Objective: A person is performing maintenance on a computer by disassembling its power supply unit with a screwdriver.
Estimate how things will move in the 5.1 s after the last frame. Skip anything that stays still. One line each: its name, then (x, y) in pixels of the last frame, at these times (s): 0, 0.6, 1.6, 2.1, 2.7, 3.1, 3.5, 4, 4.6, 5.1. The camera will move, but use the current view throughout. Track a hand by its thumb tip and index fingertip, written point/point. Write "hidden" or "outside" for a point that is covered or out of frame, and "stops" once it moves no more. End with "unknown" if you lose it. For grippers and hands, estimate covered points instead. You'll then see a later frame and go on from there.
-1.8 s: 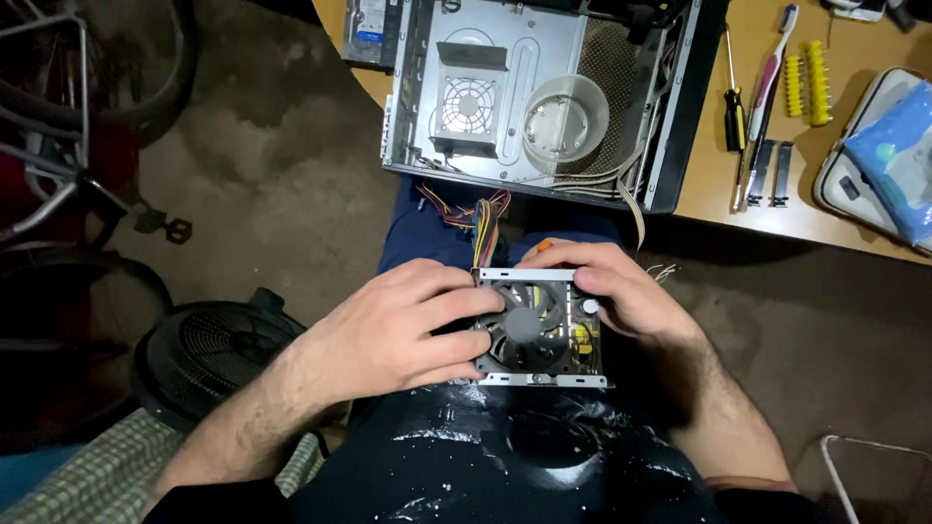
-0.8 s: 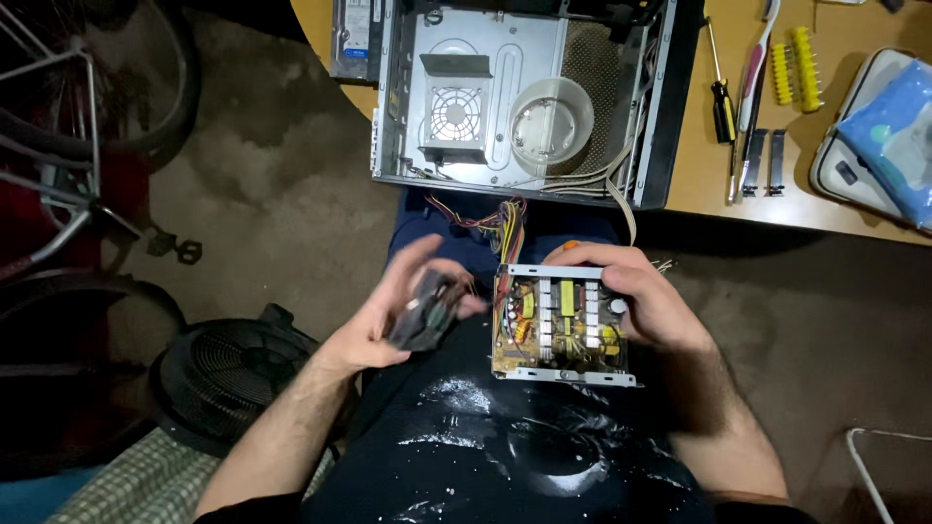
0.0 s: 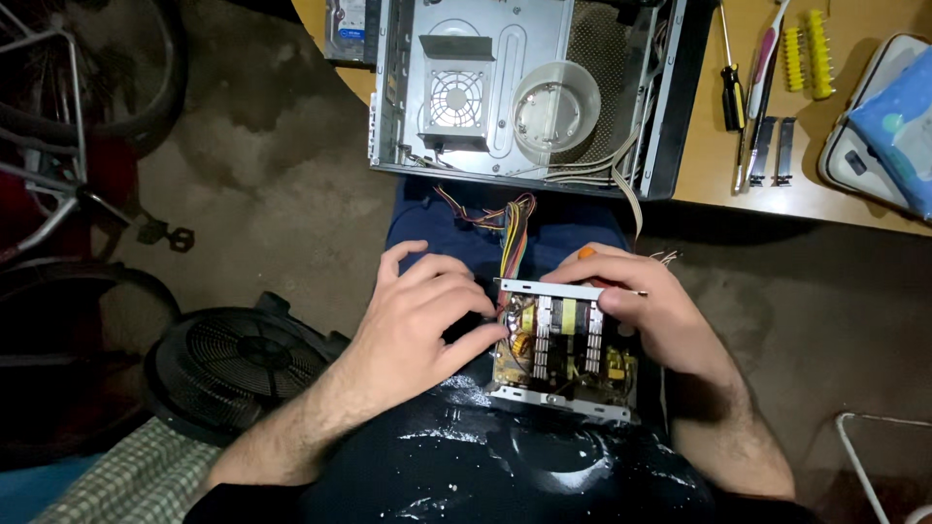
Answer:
open power supply unit with colored wires: (565, 349) (554, 344) (535, 347) (525, 354) (522, 369) (520, 364) (521, 356) (523, 342) (517, 350) (522, 336)
small black cooling fan: (436, 304) (448, 298) hidden hidden hidden hidden (414, 283) stops
orange-handled screwdriver: (587, 253) (573, 248) (564, 248) (560, 259) (554, 274) (554, 271) (550, 266) (539, 257) (541, 257) (530, 251)
left hand: (503, 327)/(488, 318) (494, 315)/(501, 306) (490, 307)/(495, 300) (491, 307)/(486, 303) (482, 323)/(481, 318) (475, 334)/(475, 325) (469, 324)/(463, 335) (456, 307)/(462, 296) (448, 307)/(447, 313) (447, 304)/(452, 308)
right hand: (594, 293)/(546, 283) (578, 284)/(530, 281) (561, 309)/(519, 281) (555, 308)/(513, 286) (548, 318)/(505, 303) (556, 305)/(507, 297) (552, 302)/(503, 293) (546, 286)/(500, 292) (542, 289)/(498, 289) (546, 272)/(495, 290)

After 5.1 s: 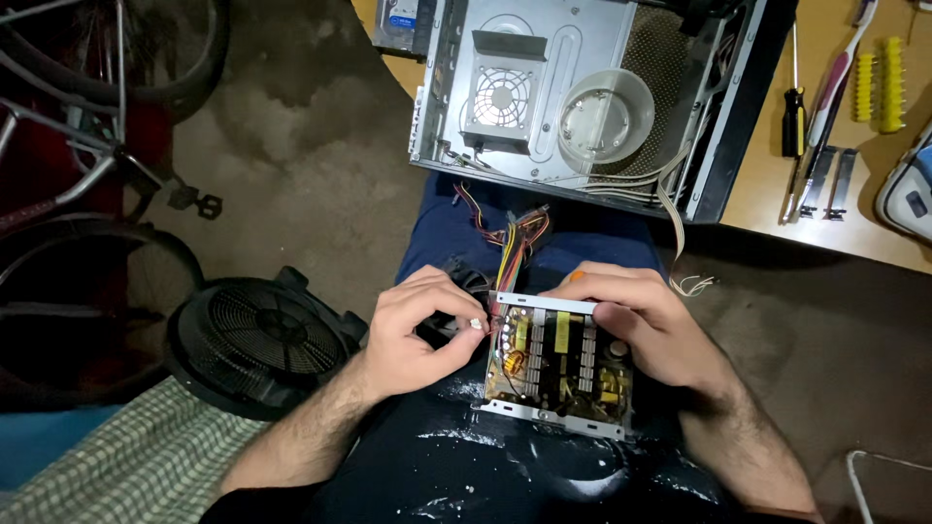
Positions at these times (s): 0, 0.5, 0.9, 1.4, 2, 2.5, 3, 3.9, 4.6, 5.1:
open power supply unit with colored wires: (559, 361) (559, 369) (559, 371) (558, 366) (561, 366) (559, 363) (561, 365) (586, 354) (607, 337) (613, 344)
small black cooling fan: (456, 295) (456, 295) (456, 295) (456, 295) (455, 317) (447, 307) (446, 314) (464, 318) (450, 305) (463, 348)
orange-handled screwdriver: (577, 275) (580, 281) (580, 281) (576, 281) hidden hidden hidden (589, 277) (614, 269) (631, 264)
left hand: (483, 317)/(488, 321) (483, 315)/(488, 317) (486, 316)/(488, 311) (490, 321)/(501, 300) (493, 319)/(512, 315) (481, 302)/(484, 297) (483, 305)/(489, 308) (478, 347)/(494, 291) (373, 244)/(503, 261) (414, 354)/(510, 328)
right hand: (592, 299)/(535, 309) (588, 306)/(538, 311) (589, 305)/(538, 316) (589, 302)/(536, 317) (592, 302)/(542, 319) (591, 304)/(542, 319) (594, 305)/(544, 322) (628, 300)/(577, 307) (652, 286)/(603, 291) (658, 292)/(604, 295)

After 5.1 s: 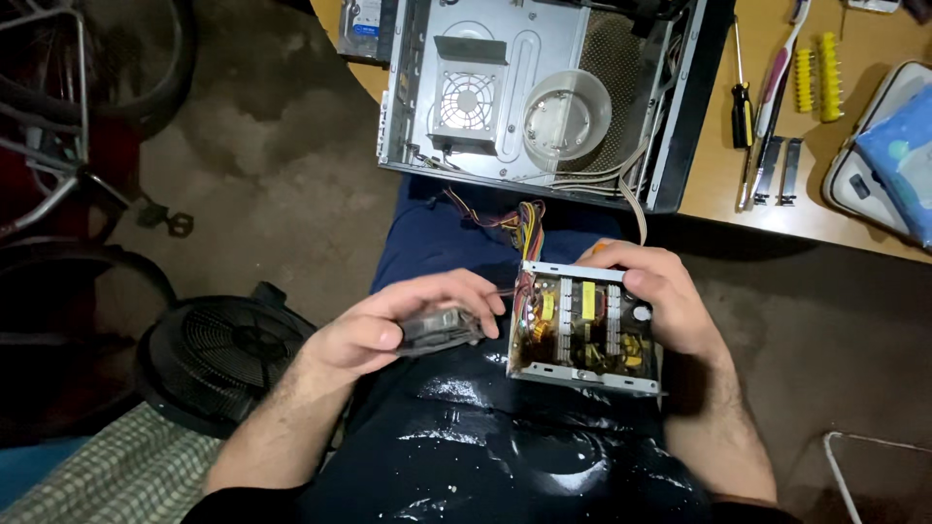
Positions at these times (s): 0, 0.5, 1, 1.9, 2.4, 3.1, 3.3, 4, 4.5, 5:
open power supply unit with colored wires: (587, 327) (581, 359) (573, 366) (570, 355) (570, 360) (570, 358) (569, 359) (566, 364) (563, 360) (565, 347)
small black cooling fan: (437, 329) hidden hidden hidden hidden hidden hidden hidden hidden (485, 267)
orange-handled screwdriver: (600, 249) (608, 264) (617, 270) hidden hidden hidden hidden (602, 271) hidden hidden
left hand: (390, 342)/(485, 315) (483, 305)/(499, 302) (508, 313)/(488, 311) (495, 317)/(504, 323) (508, 331)/(496, 306) (504, 314)/(500, 306) (508, 315)/(500, 307) (500, 311)/(500, 306) (511, 309)/(490, 314) (501, 313)/(509, 305)
right hand: (626, 274)/(577, 281) (603, 295)/(566, 299) (593, 313)/(555, 309) (595, 305)/(555, 302) (595, 310)/(552, 305) (593, 309)/(548, 304) (595, 310)/(552, 304) (595, 315)/(551, 305) (591, 315)/(546, 306) (594, 300)/(554, 300)

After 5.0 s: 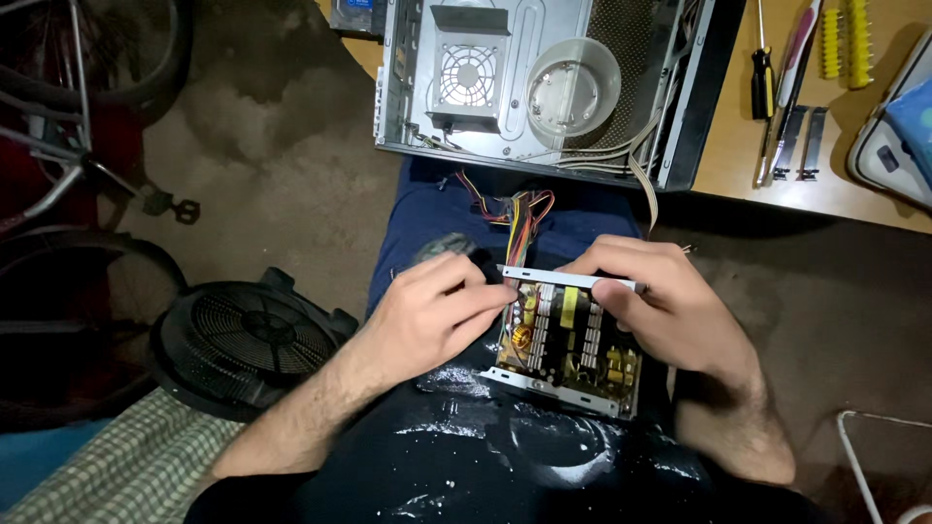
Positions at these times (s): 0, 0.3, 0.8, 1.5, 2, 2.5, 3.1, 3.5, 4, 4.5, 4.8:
open power supply unit with colored wires: (568, 339) (566, 339) (562, 339) (560, 350) (560, 353) (561, 356) (548, 358) stops
left hand: (501, 302)/(510, 294) (505, 297)/(512, 286) (501, 286)/(490, 294) (507, 307)/(493, 306) (505, 296)/(509, 292) (506, 297)/(505, 303) (476, 293)/(472, 298) (474, 299)/(472, 300) (472, 321)/(489, 312) (506, 318)/(464, 305) (510, 318)/(484, 279)
right hand: (598, 290)/(556, 289) (594, 284)/(557, 289) (594, 289)/(553, 288) (590, 306)/(546, 297) (587, 304)/(543, 294) (585, 307)/(545, 298) (577, 310)/(539, 297) (575, 305)/(540, 296) (577, 304)/(540, 297) (576, 304)/(535, 299) (579, 308)/(541, 295)

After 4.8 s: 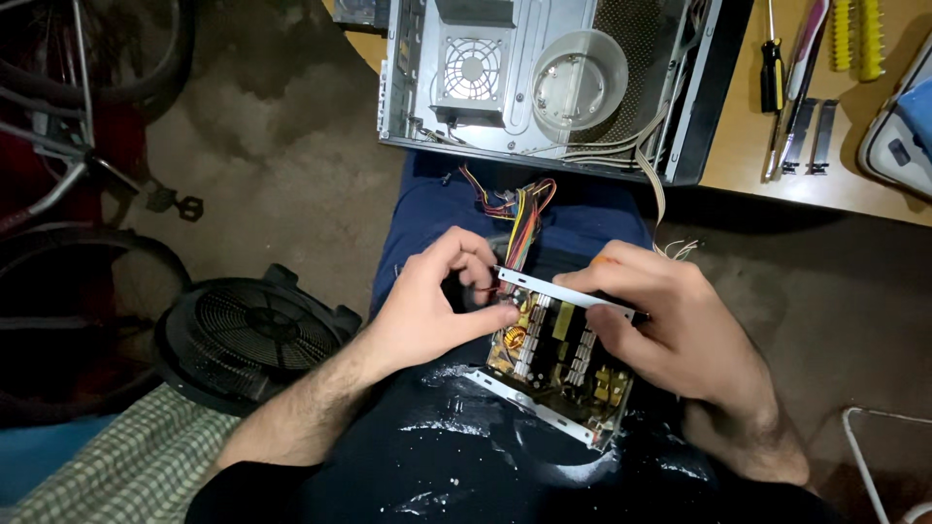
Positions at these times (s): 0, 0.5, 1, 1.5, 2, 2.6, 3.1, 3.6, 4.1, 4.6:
open power supply unit with colored wires: (558, 354) (597, 323) (635, 316) (635, 319) (638, 323) (626, 340) stops
small black cooling fan: (483, 257) (481, 266) (478, 275) (479, 297) (466, 276) (538, 313) (566, 307) (496, 222) (492, 243) (504, 245)
orange-handled screwdriver: (607, 262) (625, 229) (659, 224) (661, 229) (667, 231) (657, 247) (661, 245) (668, 245) stops
left hand: (515, 313)/(488, 273) (493, 299)/(445, 290) (483, 304)/(502, 242) (492, 355)/(506, 251) (483, 317)/(433, 197) (551, 350)/(549, 227) (567, 355)/(554, 227) (440, 197)/(533, 195) (431, 204)/(547, 216) (453, 202)/(520, 199)
right hand: (585, 302)/(546, 289) (648, 257)/(591, 268) (694, 253)/(633, 256) (693, 261)/(635, 265) (698, 267)/(640, 268) (677, 285)/(616, 276) (680, 281)/(620, 276) (690, 283)/(625, 275) (699, 290)/(638, 288) (698, 286)/(639, 285)

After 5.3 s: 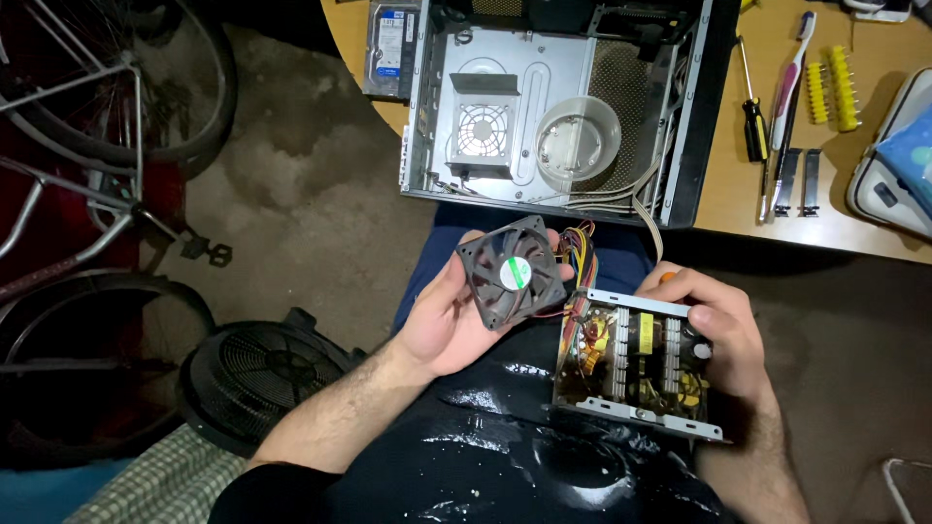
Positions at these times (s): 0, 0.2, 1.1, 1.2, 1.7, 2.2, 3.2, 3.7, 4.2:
open power supply unit with colored wires: (635, 362) (635, 364) (634, 365) (634, 365) (636, 366) (634, 365) (632, 365) (628, 362) (596, 346)
small black cooling fan: (514, 272) (513, 273) (501, 275) (501, 275) (499, 274) (496, 275) (499, 284) (508, 278) (479, 276)
orange-handled screwdriver: (667, 278) (667, 278) (666, 280) (666, 280) (666, 280) (664, 279) (662, 279) (671, 273) (657, 255)
left hand: (466, 256)/(505, 245) (462, 258)/(497, 248) (450, 295)/(516, 244) (449, 291)/(527, 246) (452, 296)/(526, 251) (448, 298)/(521, 242) (446, 308)/(522, 249) (469, 286)/(529, 253) (400, 284)/(553, 242)
right hand: (692, 312)/(642, 315) (692, 313)/(642, 315) (691, 314)/(641, 316) (691, 313)/(639, 314) (690, 313)/(639, 318) (689, 313)/(639, 313) (685, 314)/(635, 314) (691, 319)/(631, 303) (645, 299)/(609, 283)

